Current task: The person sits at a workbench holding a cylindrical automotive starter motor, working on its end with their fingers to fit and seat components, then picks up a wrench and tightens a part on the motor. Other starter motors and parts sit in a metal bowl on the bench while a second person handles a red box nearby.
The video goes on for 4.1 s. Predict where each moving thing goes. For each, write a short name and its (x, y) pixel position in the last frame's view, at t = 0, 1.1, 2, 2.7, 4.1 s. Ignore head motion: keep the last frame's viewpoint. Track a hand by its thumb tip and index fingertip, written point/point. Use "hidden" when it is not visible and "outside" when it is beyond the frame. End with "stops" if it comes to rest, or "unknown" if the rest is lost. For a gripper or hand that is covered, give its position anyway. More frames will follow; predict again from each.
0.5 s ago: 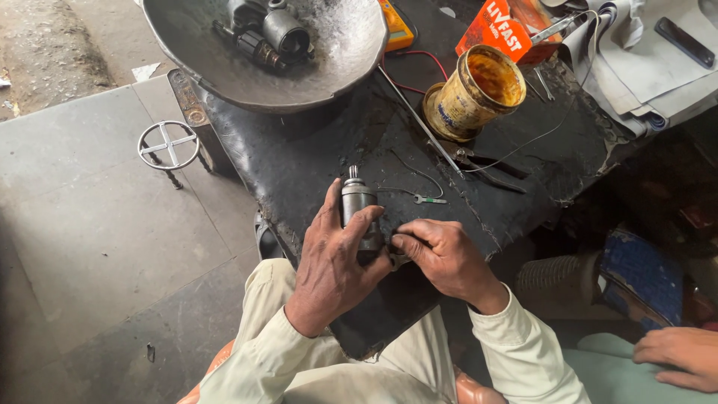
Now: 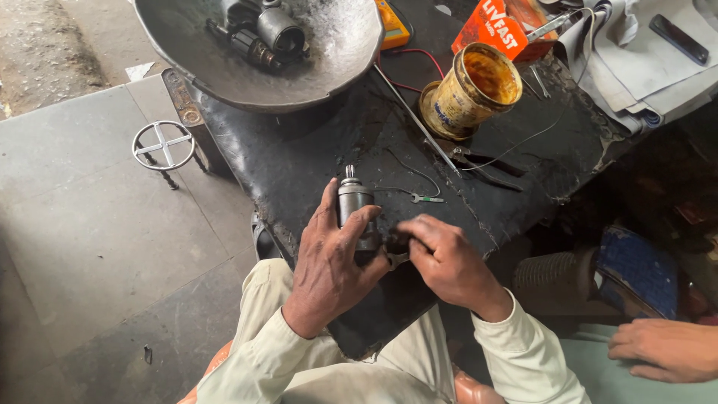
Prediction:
right hand: (413, 245)/(402, 234) (413, 246)/(401, 240) (390, 242)/(390, 239) (390, 234)/(389, 235) (389, 227)/(395, 240)

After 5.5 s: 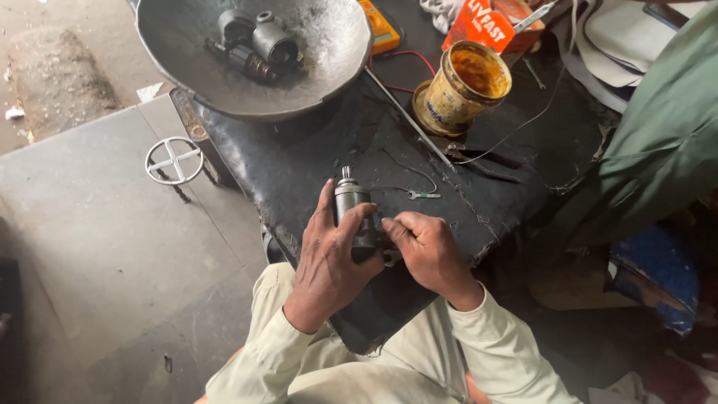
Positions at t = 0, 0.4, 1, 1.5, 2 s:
cylindrical metal starter motor: (353, 215) (352, 217) (336, 211) (351, 226) (351, 230)
blue-handled wrench: (393, 257) (411, 256) (404, 240) (401, 197) (389, 197)
left hand: (379, 261)/(369, 203) (375, 255)/(362, 202) (345, 226)/(338, 187) (354, 234)/(354, 198) (358, 244)/(358, 205)
right hand: (385, 224)/(389, 229) (408, 252)/(410, 234) (411, 259)/(408, 243) (425, 178)/(422, 162) (412, 178)/(407, 170)

